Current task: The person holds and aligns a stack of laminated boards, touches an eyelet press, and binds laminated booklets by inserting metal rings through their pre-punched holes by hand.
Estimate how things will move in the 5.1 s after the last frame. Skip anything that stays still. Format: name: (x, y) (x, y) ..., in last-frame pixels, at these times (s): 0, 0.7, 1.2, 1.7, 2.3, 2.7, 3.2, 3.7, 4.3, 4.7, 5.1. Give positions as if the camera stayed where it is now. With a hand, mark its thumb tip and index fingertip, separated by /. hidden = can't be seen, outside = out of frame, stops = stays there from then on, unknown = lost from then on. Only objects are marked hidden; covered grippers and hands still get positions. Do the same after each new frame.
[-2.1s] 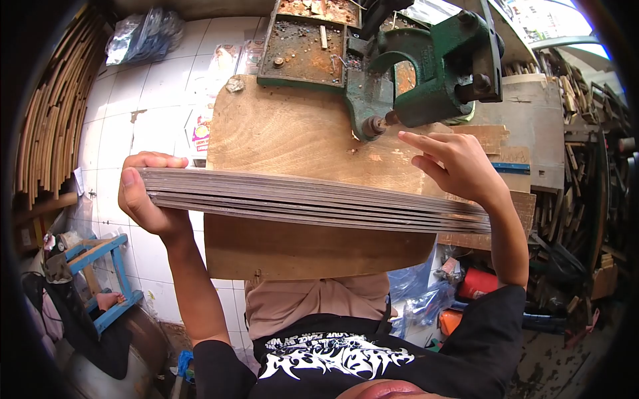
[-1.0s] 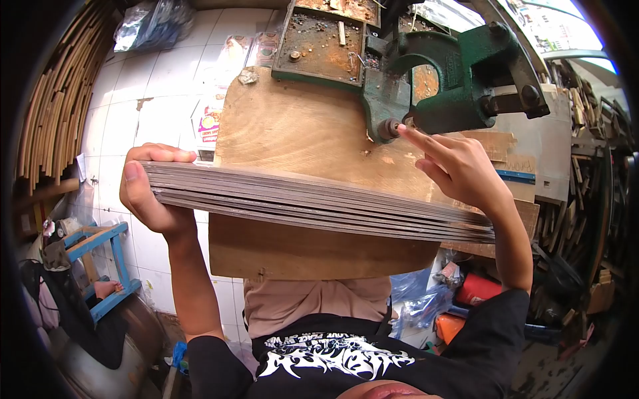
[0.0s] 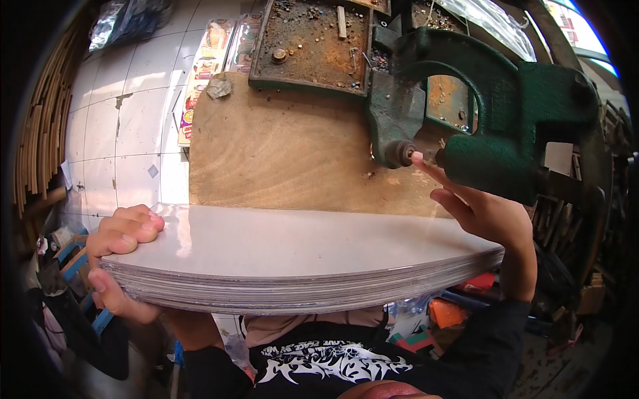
stack of laminated printed boards: (300, 259) (305, 257) (407, 281) (429, 267) (414, 237) (343, 217) (340, 225) (339, 231) (342, 234) (354, 238) (359, 240)
left hand: (96, 278)/(126, 242) (97, 279)/(129, 241) (91, 261)/(122, 230) (82, 244)/(111, 221) (78, 287)/(113, 215) (122, 215)/(165, 218) (153, 172)/(165, 211) (146, 168)/(163, 205) (152, 216)/(169, 217) (151, 215)/(172, 214) (148, 214)/(169, 212)
right hand: (442, 196)/(422, 159) (437, 191)/(416, 152) (477, 201)/(473, 187) (548, 265)/(530, 212) (521, 259)/(505, 234) (515, 221)/(488, 217) (489, 202)/(464, 212) (488, 203)/(468, 207) (485, 220)/(468, 216) (484, 220)/(470, 216) (483, 216)/(470, 209)

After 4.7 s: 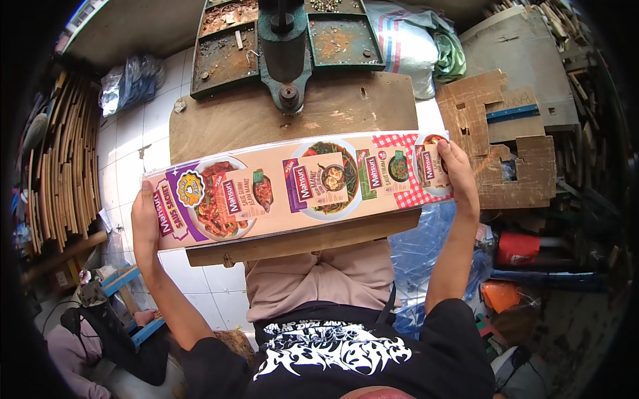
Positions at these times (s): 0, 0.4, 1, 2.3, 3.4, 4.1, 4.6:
stack of laminated printed boards: (298, 187) (298, 191) (301, 200) (289, 166) stops
single laminated Mahsuri board: hidden hidden hidden (275, 183) (350, 224) (332, 217) (300, 187)
left hand: (144, 181)/(162, 189) (142, 180)/(161, 187) (142, 183)/(159, 192) (147, 214)/(143, 211) (173, 275)/(165, 247) (165, 233)/(174, 225) (163, 193)/(173, 194)
right hand: (442, 139)/(430, 143) (441, 136)/(431, 138) (367, 39)/(365, 37) (438, 154)/(441, 146) (497, 228)/(497, 223) (491, 185)/(491, 179) (456, 75)/(453, 65)

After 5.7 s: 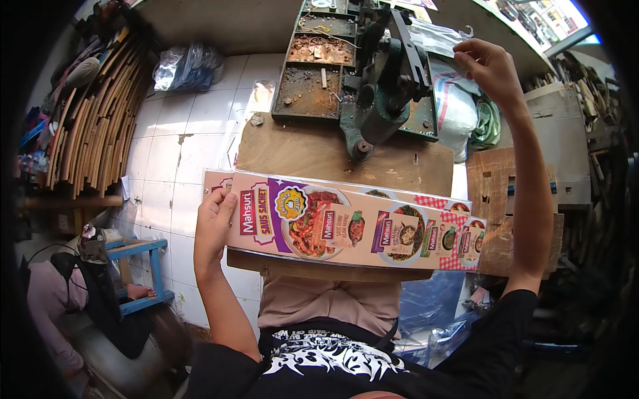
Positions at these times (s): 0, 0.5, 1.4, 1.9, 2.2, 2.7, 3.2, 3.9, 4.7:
stack of laminated printed boards: (344, 199) (344, 199) (344, 199) (344, 199) (344, 199) (344, 199) (344, 199) (338, 230) (341, 230)
single laminated Mahsuri board: (364, 227) (333, 229) (307, 216) (313, 214) (325, 222) (347, 298) (334, 247) (332, 220) (335, 223)
left hand: (231, 192)/(239, 195) (231, 201)/(239, 193) (230, 203)/(237, 193) (231, 203)/(236, 191) (230, 205)/(235, 194) (218, 295)/(221, 278) (191, 235)/(194, 221) (205, 193)/(208, 188) (202, 198)/(210, 196)
right hand: (458, 55)/(456, 49) (262, 139)/(261, 136) (324, 41)/(326, 40) (287, 69)/(294, 70) (337, 174)/(345, 177) (467, 278)/(470, 271) (481, 259)/(484, 251) (464, 232)/(468, 227) (465, 229)/(470, 223)

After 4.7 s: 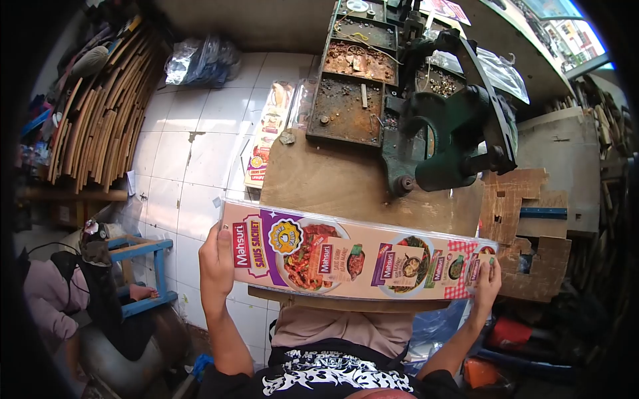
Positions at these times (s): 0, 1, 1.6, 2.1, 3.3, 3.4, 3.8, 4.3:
stack of laminated printed boards: (367, 259) (369, 310) (376, 307) (367, 261) (377, 268) (374, 266) (371, 267) (368, 263)
single laminated Mahsuri board: (367, 259) (368, 306) (376, 302) (367, 258) stops
left hand: (224, 229)/(230, 222) (227, 298)/(237, 291) (231, 290)/(239, 282) (232, 231)/(236, 240) (240, 235)/(232, 225) (239, 235)/(230, 225) (250, 229)/(230, 212) (378, 123)/(356, 125)
right hand: (486, 263)/(491, 256) (495, 296)/(487, 296) (497, 303)/(489, 302) (487, 259)/(479, 262) (485, 276)/(486, 266) (485, 275)/(486, 266) (486, 277)/(494, 268) (492, 294)/(499, 287)

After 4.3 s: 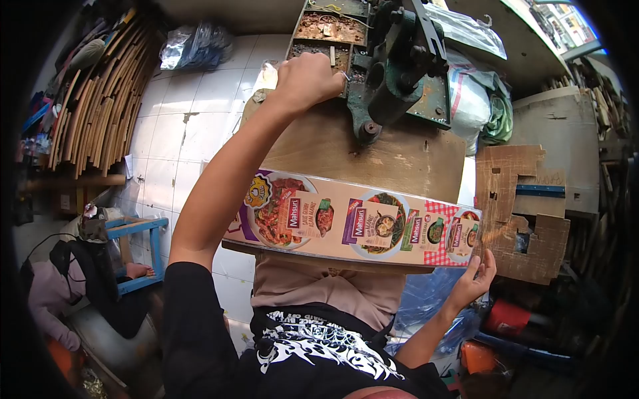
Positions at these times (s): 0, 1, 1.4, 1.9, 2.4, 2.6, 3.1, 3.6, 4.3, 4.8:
stack of laminated printed boards: (344, 221) (324, 196) stops
single laminated Mahsuri board: (344, 221) (335, 224) (335, 224) (340, 228) (341, 226) (338, 228) (344, 300) (348, 304) (352, 255) (348, 250)
small bent metal wire hook: (345, 77) (338, 316) (339, 326) hidden hidden hidden hidden (430, 277) (372, 217) (369, 217)
left hand: (341, 76)/(322, 80) (328, 333)/(325, 327) (313, 333)/(315, 325) (211, 206)/(199, 193) (206, 199)/(193, 186) (198, 195)/(187, 181) (211, 278)/(213, 238) (309, 267)/(321, 238) (344, 227)/(356, 211) (342, 227)/(354, 210)
right hand: (479, 258)/(487, 251) (343, 330)/(342, 318) (350, 331)/(347, 320) (479, 252)/(474, 247) (483, 248)/(477, 244) (486, 246)/(480, 240) (495, 309)/(493, 301) (428, 282)/(432, 273) (373, 222)/(376, 211) (367, 222)/(367, 211)

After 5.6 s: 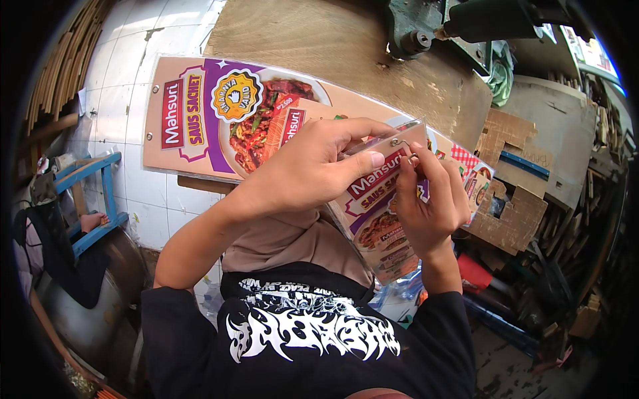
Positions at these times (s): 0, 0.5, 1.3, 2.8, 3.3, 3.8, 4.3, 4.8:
single laminated Mahsuri board: (381, 201) (378, 200) (379, 205) (390, 249) (366, 295) (369, 302) (363, 301) (351, 296)
small bent metal wire hook: (408, 151) (400, 147) (403, 152) (427, 250) (409, 285) (412, 286) (409, 282) (401, 288)
left hand: (379, 159)/(392, 137) (375, 159)/(387, 137) (371, 160)/(384, 137) (368, 254)/(381, 217) (354, 286)/(358, 278) (360, 297)/(362, 289) (361, 297)/(355, 287) (332, 284)/(332, 280)
right hand: (410, 157)/(420, 145) (407, 159)/(411, 144) (407, 160)/(413, 147) (411, 255)/(417, 243) (395, 289)/(400, 281) (397, 292)/(401, 283) (394, 289)/(397, 280) (388, 293)/(392, 284)

